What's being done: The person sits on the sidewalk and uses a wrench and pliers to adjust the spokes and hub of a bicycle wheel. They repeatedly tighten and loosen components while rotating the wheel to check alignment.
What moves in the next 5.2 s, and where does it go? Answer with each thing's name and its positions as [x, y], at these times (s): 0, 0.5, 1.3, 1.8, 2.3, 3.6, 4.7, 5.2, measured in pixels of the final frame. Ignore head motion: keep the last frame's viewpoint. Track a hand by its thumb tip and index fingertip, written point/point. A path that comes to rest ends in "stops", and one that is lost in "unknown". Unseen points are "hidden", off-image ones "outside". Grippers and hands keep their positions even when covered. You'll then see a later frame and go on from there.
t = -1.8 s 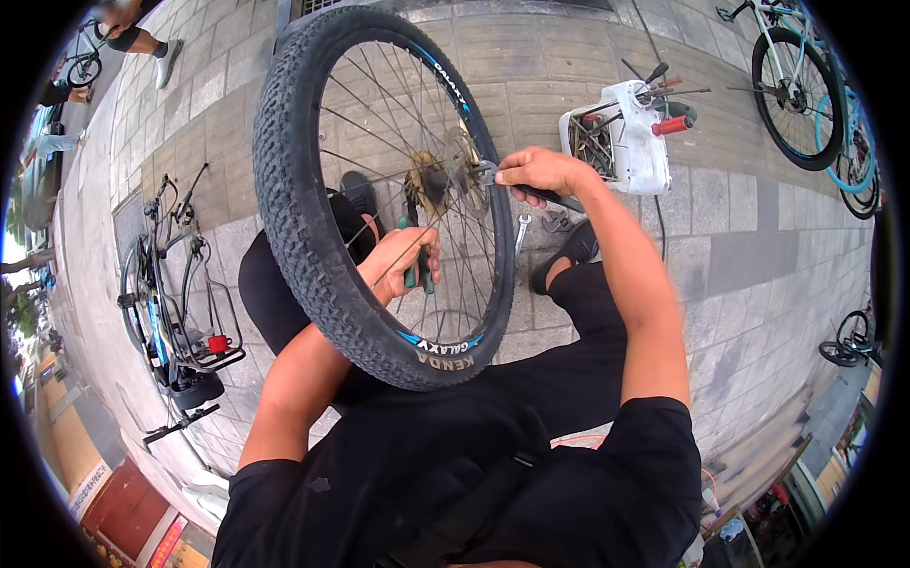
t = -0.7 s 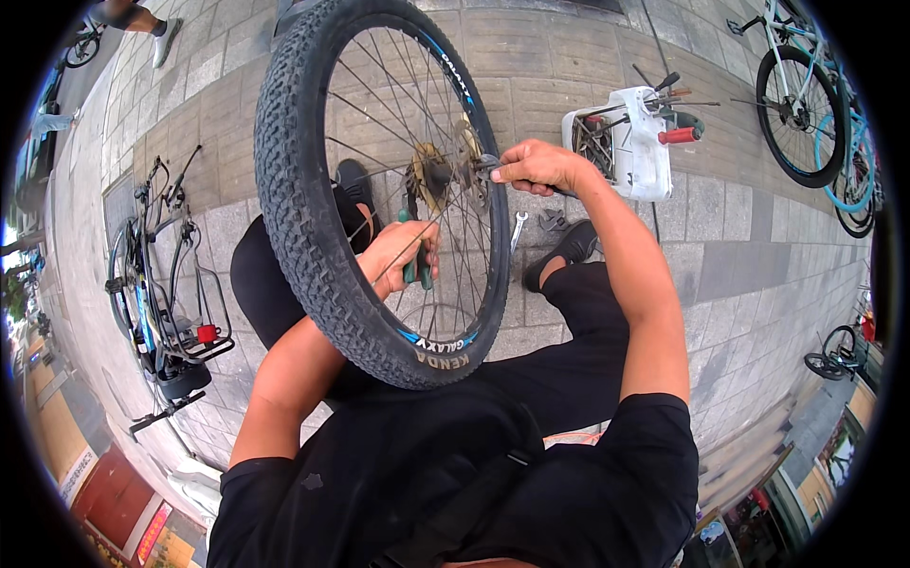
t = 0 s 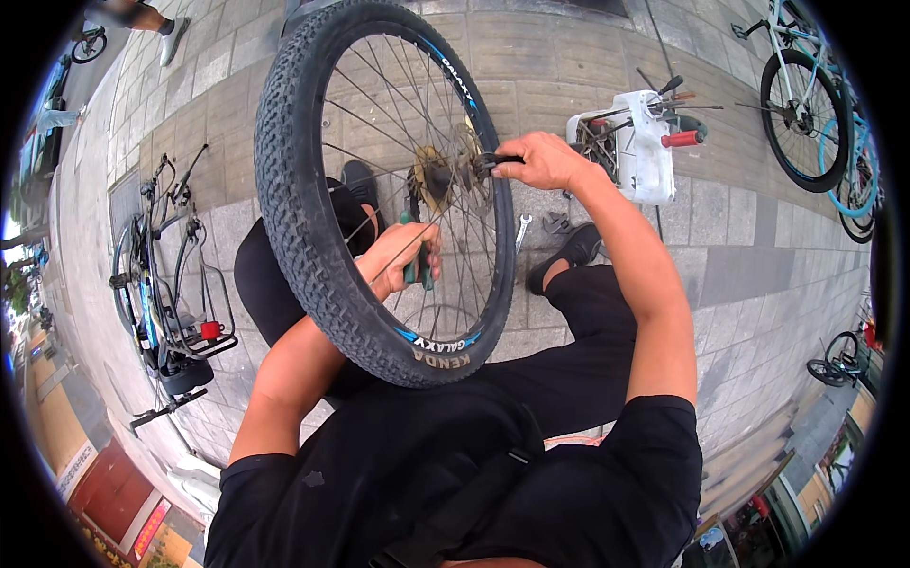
bicycle wheel with knobby black tire: [387, 190] [395, 188] [428, 175] [439, 167] [454, 161] [464, 167] stops
black-handled adjustable wrench: [520, 162] [526, 130] [543, 208] [527, 220] [532, 222] stops
left hand: [431, 229]/[430, 244] [437, 235]/[435, 241] [462, 224]/[459, 235] [451, 191]/[467, 207] [468, 189]/[482, 203] [479, 198]/[487, 212] stops
right hand: [502, 173]/[506, 160] [513, 165]/[503, 151] [528, 210]/[542, 206] [505, 220]/[515, 220] [513, 226]/[514, 228] [519, 228]/[517, 238] stops

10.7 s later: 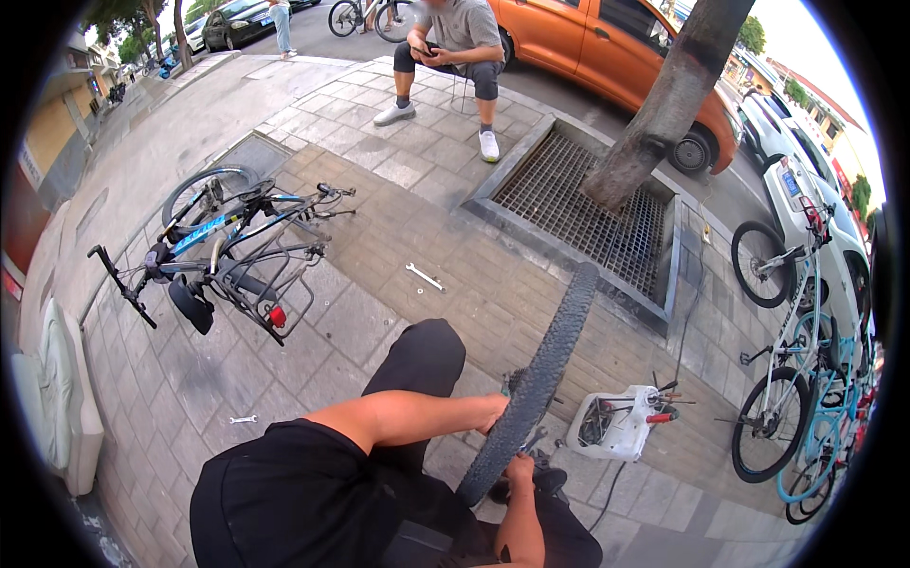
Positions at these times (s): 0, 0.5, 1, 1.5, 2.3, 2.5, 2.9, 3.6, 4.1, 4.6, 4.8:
bicycle wheel with knobby black tire: [532, 385] [530, 381] [530, 374] [505, 357] [521, 370] [524, 368] [522, 365] [531, 370] [524, 368] [536, 369] [531, 367]
left hand: [523, 409]/[523, 421] [523, 403]/[526, 417] [510, 402]/[514, 407] [505, 388]/[494, 394] [519, 402]/[516, 408] [526, 393]/[526, 399] [528, 389]/[529, 397] [515, 397]/[517, 398] [493, 397]/[494, 391] [505, 386]/[511, 385] [494, 386]/[502, 384]
right hand: [510, 450]/[505, 454] [509, 452]/[504, 458] [518, 437]/[515, 435] [551, 411]/[543, 412] [556, 394]/[552, 405] [556, 393]/[553, 400] [552, 397]/[551, 401] [552, 401]/[550, 405] [555, 401]/[554, 404] [554, 404]/[561, 402] [554, 402]/[552, 406]

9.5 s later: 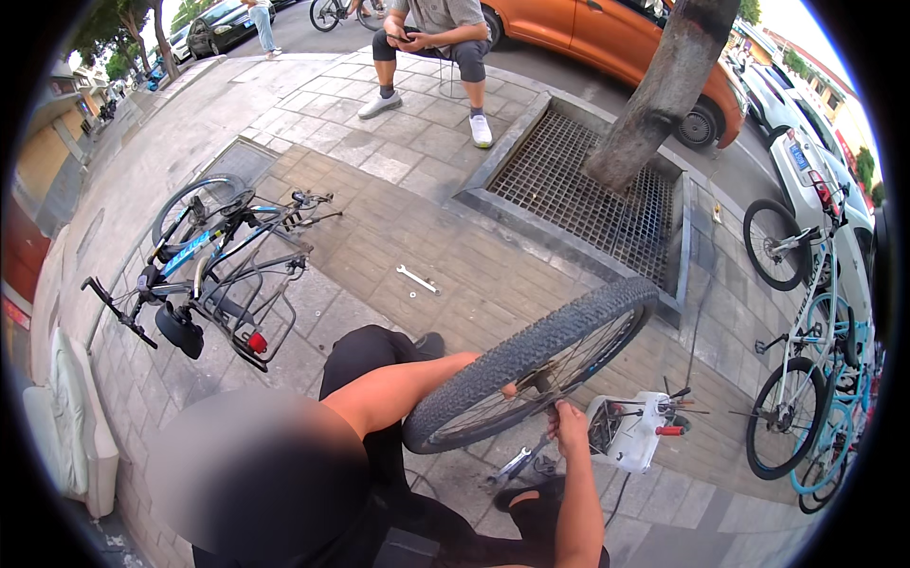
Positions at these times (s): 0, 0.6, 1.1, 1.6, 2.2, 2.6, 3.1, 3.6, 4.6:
bicycle wheel with knobby black tire: [532, 366] [533, 369] [538, 372] [533, 366] [530, 364] [530, 363] [527, 364] [524, 354] [511, 352]
left hand: [509, 398]/[510, 390] [510, 399]/[511, 392] [513, 398]/[512, 393] [508, 397]/[506, 392] [511, 401]/[506, 397] [510, 402]/[504, 398] [504, 402]/[498, 400] [506, 387]/[493, 390] [499, 386]/[489, 390]

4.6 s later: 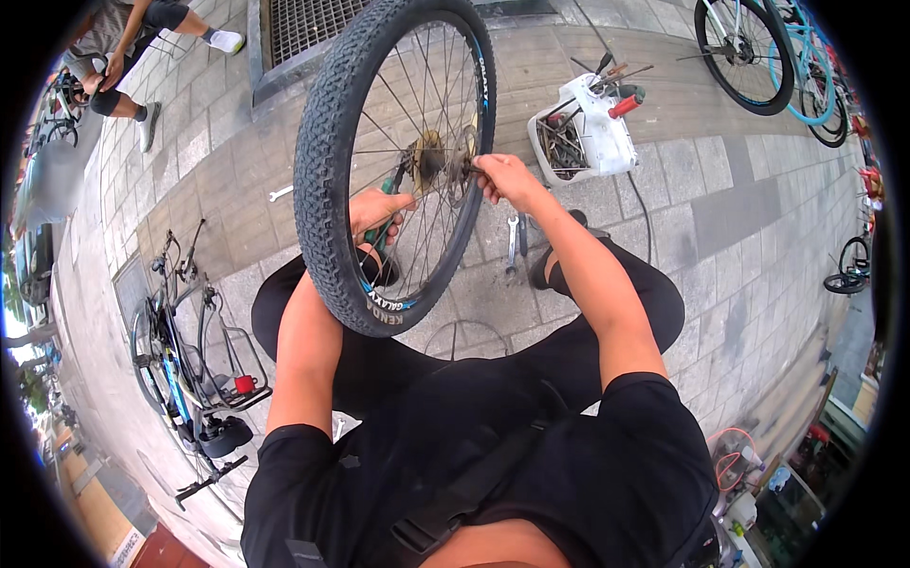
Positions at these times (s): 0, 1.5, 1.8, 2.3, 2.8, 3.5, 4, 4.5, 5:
bicycle wheel with knobby black tire: [395, 165] [394, 161] [393, 160] [391, 161] [391, 161] [417, 157] [420, 154] stops
right hand: [476, 162]/[477, 175] [477, 163]/[481, 176] [471, 160]/[472, 174] [474, 157]/[473, 167] [475, 162]/[477, 172] [483, 158]/[483, 166] [486, 154]/[485, 166] [491, 151]/[491, 162] [486, 157]/[489, 165]

